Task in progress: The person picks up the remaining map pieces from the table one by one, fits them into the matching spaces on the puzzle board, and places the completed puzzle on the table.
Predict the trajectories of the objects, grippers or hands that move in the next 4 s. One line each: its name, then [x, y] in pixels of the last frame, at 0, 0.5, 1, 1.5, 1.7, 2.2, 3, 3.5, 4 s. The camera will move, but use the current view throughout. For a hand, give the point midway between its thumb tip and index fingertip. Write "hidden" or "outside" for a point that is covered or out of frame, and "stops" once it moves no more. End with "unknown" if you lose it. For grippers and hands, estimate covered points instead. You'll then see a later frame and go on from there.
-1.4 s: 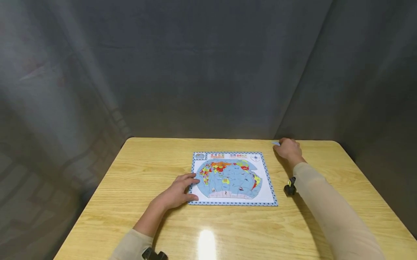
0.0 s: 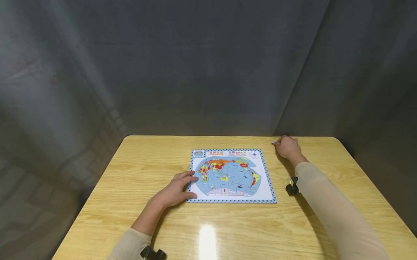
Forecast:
small blue map puzzle piece: [275, 144] [266, 152] [259, 161] [255, 167] stops
right hand: [281, 144] [273, 151] [266, 161] [261, 168] stops

